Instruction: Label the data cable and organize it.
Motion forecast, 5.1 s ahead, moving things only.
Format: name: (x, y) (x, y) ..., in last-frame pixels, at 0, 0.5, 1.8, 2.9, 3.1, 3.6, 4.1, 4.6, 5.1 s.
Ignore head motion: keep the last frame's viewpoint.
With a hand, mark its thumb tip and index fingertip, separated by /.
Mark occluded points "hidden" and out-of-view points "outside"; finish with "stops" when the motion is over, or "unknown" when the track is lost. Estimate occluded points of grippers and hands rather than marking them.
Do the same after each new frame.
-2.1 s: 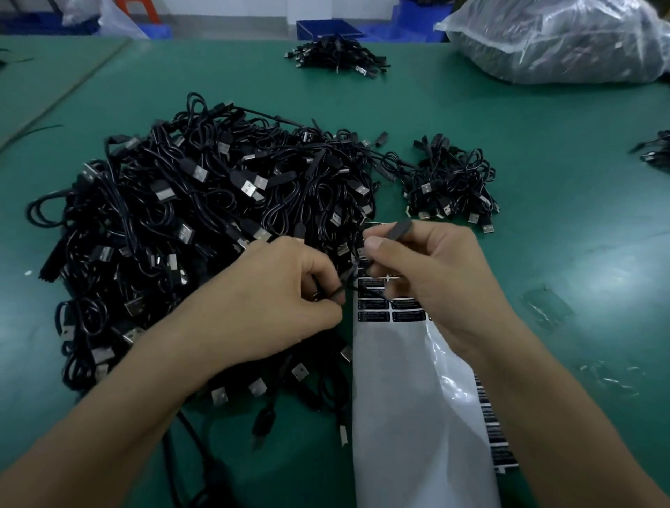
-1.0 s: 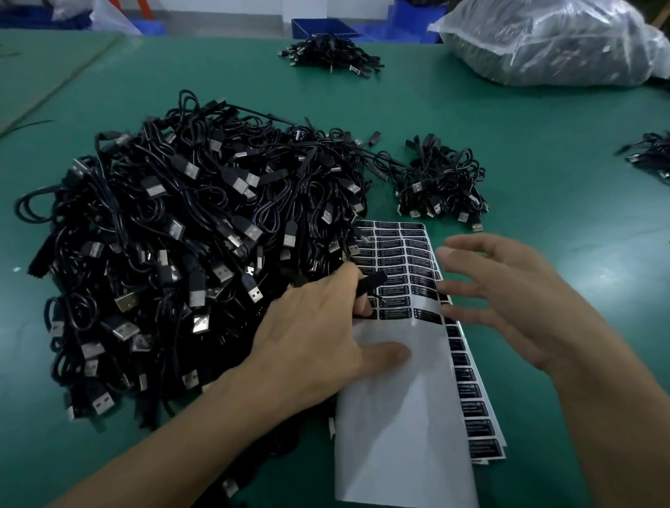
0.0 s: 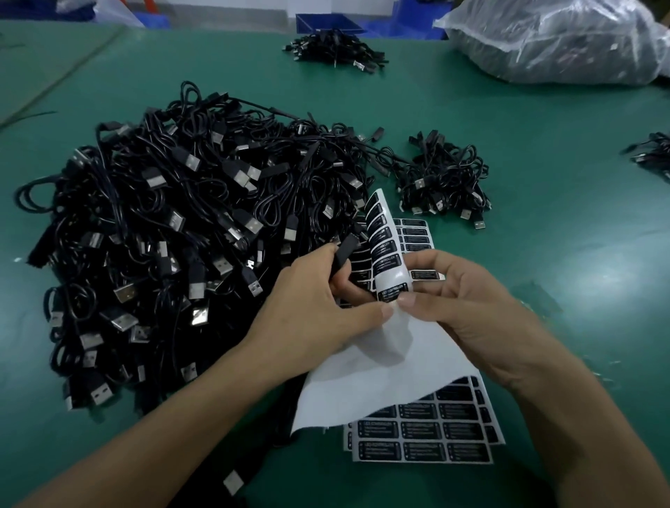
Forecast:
black bundled USB cable: (283, 406) (287, 411) (301, 363) (302, 358) (301, 359) (300, 358) (301, 364) (309, 357) (308, 350)
white label backing sheet: (389, 330) (389, 338) (380, 343) stops
small black printed label: (394, 292) (392, 305) (372, 237) (365, 244) (364, 246) (363, 246) (370, 242) (365, 241) (363, 242)
left hand: (395, 313)/(359, 290) (395, 318)/(358, 290) (336, 239)/(364, 247) (357, 258)/(353, 242) (355, 261)/(350, 237) (353, 257)/(346, 235) (341, 267)/(356, 246) (357, 262)/(365, 241) (352, 263)/(366, 245)
right hand: (396, 304)/(391, 268) (393, 317)/(395, 308) (370, 253)/(379, 200) (359, 259)/(383, 217) (360, 257)/(383, 212) (364, 250)/(365, 250) (374, 241)/(374, 255) (371, 240)/(367, 247) (370, 239)/(365, 250)

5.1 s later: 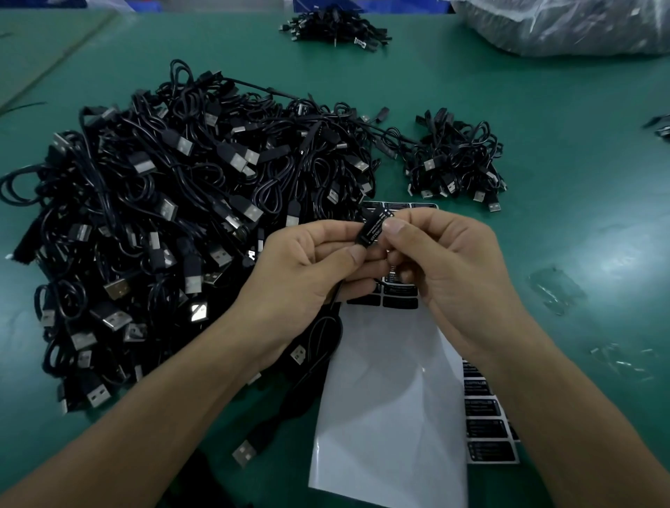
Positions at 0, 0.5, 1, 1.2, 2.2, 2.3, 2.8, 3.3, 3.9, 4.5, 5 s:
black bundled USB cable: (316, 346) (317, 345) (319, 346) (319, 347) (318, 348) (315, 349) (312, 351) (312, 352) (311, 352) (311, 352) (314, 359)
small black printed label: (374, 227) (375, 228) (377, 227) (377, 228) (381, 226) (377, 230) (362, 244) (360, 239) (368, 221) (376, 225) (399, 211)
left hand: (361, 252)/(376, 232) (366, 254)/(381, 237) (369, 253)/(382, 238) (370, 253)/(382, 240) (360, 247)/(375, 235) (343, 239)/(358, 229) (354, 252)/(349, 232) (358, 246)/(343, 233) (354, 222)/(316, 217) (362, 236)/(328, 227) (330, 236)/(366, 230)
right hand: (381, 224)/(375, 237) (380, 224)/(378, 238) (383, 223)/(382, 233) (383, 221)/(381, 231) (383, 222)/(383, 233) (384, 228)/(387, 237) (365, 258)/(358, 241) (371, 260)/(359, 234) (362, 248)/(371, 241) (375, 231)/(378, 244) (398, 214)/(397, 232)

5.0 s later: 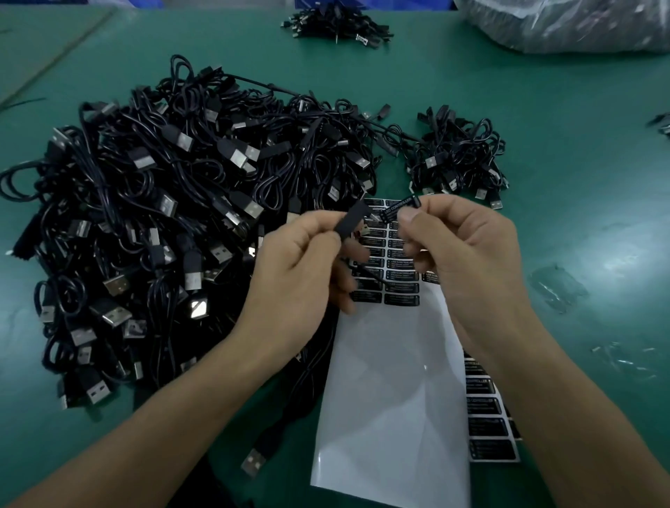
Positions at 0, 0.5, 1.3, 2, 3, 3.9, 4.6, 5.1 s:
black bundled USB cable: (313, 356) (318, 354) (320, 351) (321, 352) (322, 353) (323, 357) (316, 362) (319, 370)
small black printed label: (399, 208) (379, 223) (380, 229) (381, 229) (384, 229) (379, 221) (369, 231) (382, 245)
left hand: (330, 233)/(366, 227) (352, 237)/(374, 222) (357, 247)/(380, 226) (359, 249)/(382, 230) (363, 250)/(387, 229) (356, 231)/(387, 230) (360, 239)/(373, 255) (373, 257)/(389, 253)
right hand: (398, 211)/(397, 229) (381, 222)/(379, 234) (380, 227)/(387, 246) (384, 226)/(382, 242) (382, 227)/(387, 238) (373, 225)/(407, 223) (377, 233)/(371, 225) (381, 247)/(394, 244)

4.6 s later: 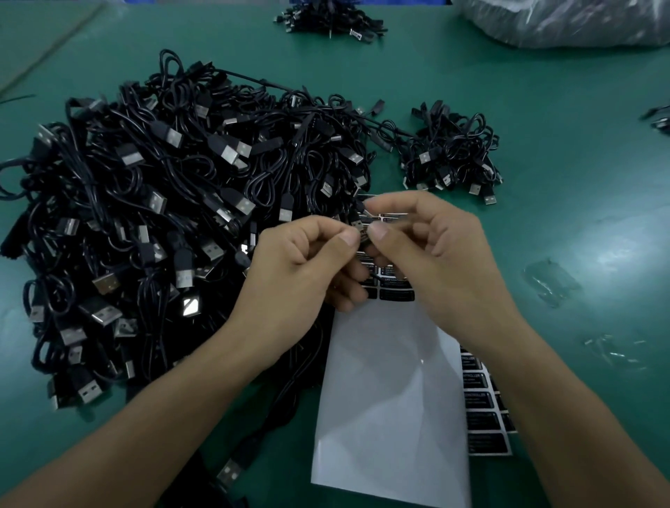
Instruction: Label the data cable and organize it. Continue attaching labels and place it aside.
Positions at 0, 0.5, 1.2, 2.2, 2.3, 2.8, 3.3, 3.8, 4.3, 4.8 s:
black bundled USB cable: (309, 358) (312, 366) (314, 328) (363, 305) (378, 293) (447, 126) (451, 135) (451, 135) hidden hidden
white label backing sheet: (393, 332) (393, 332) (393, 332) (393, 332) (393, 332) (393, 332) (393, 332) (387, 320) (398, 310) (395, 306)
small black printed label: (362, 226) (375, 240) (372, 219) (272, 143) (270, 140) (455, 30) hidden hidden hidden hidden
black bundled USB cable: hidden hidden hidden hidden hidden hidden hidden (308, 167) (275, 161) (364, 188)
left hand: (353, 234)/(366, 250) (366, 252)/(382, 248) (363, 215)/(362, 240) (269, 152)/(260, 200) (267, 149)/(269, 193) (296, 185)/(306, 197) (359, 258)/(342, 280) (411, 360)/(396, 272) (409, 314)/(362, 277) (370, 219)/(323, 168)
right hand: (370, 228)/(363, 220) (374, 242)/(387, 239) (383, 214)/(383, 203) (322, 258)/(320, 231) (337, 249)/(338, 231) (448, 100)/(442, 97) (321, 120)/(345, 161) (314, 118)/(330, 153) (304, 34)/(297, 47) (426, 74)/(413, 89)

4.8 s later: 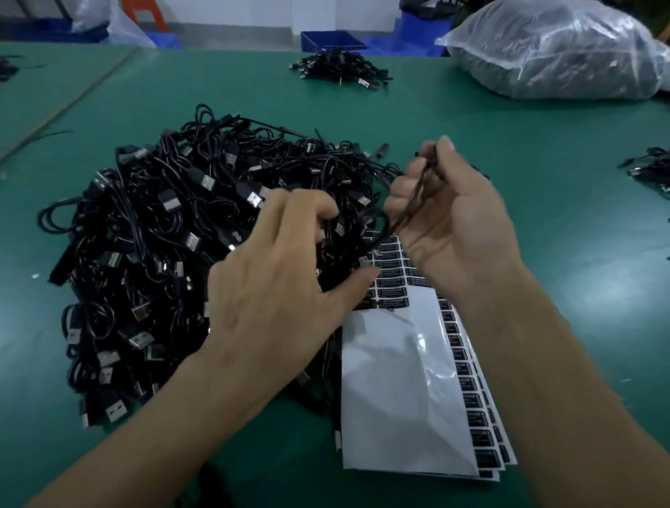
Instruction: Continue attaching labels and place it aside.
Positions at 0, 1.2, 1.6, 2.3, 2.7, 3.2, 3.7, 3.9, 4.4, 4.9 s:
white label backing sheet: (398, 340) (403, 343) (406, 341) (407, 341) (403, 343) (408, 338) (407, 338) (406, 338) (400, 340) (395, 354)
black bundled USB cable: (372, 233) (371, 282) (393, 279) (378, 275) (370, 269) (367, 272) (361, 268) (359, 267) (344, 257) (333, 252)
small black printed label: (393, 303) (393, 303) (393, 303) (393, 303) (393, 303) (393, 303) (386, 299) (384, 297) (378, 294) (375, 286)
left hand: (377, 262)/(338, 218) (398, 307)/(369, 308) (419, 325)/(380, 294) (419, 312)/(367, 303) (389, 313)/(370, 302) (385, 317)/(363, 302) (404, 299)/(353, 294) (393, 294)/(350, 293) (359, 281)/(337, 285) (360, 276)/(327, 281)
right hand: (426, 141)/(415, 155) (428, 260)/(439, 249) (430, 259)/(431, 252) (471, 240)/(446, 239) (447, 244)/(446, 245) (411, 284)/(403, 287) (397, 306)/(395, 284) (396, 308)/(395, 286) (411, 301)/(425, 269) (372, 314)/(373, 286)

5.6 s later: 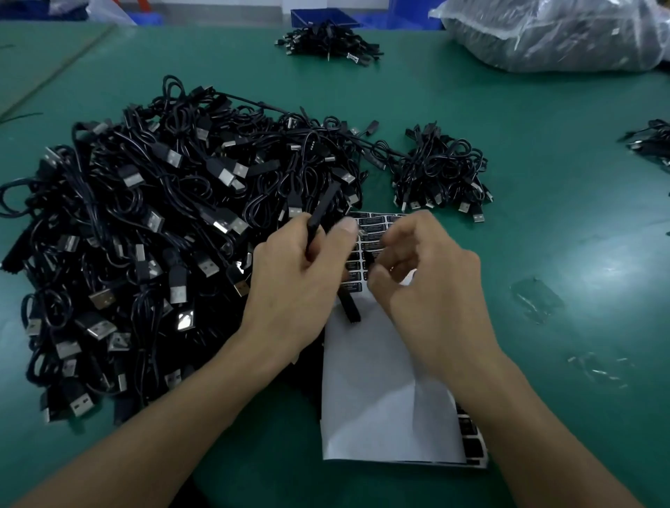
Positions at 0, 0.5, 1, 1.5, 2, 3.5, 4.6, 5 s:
black bundled USB cable: (313, 230) (344, 288) (338, 305) stops
small black printed label: (372, 262) (370, 232) (370, 234) (367, 238) stops
left hand: (352, 220)/(327, 264) (342, 243)/(369, 265) (361, 261)/(368, 253) (365, 264)/(367, 257) stops
right hand: (373, 270)/(378, 250) (377, 241)/(399, 231) (372, 240)/(403, 234) (372, 245)/(406, 240) (370, 244)/(405, 240) (367, 245)/(404, 248) (369, 243)/(408, 245) (369, 244)/(408, 244)

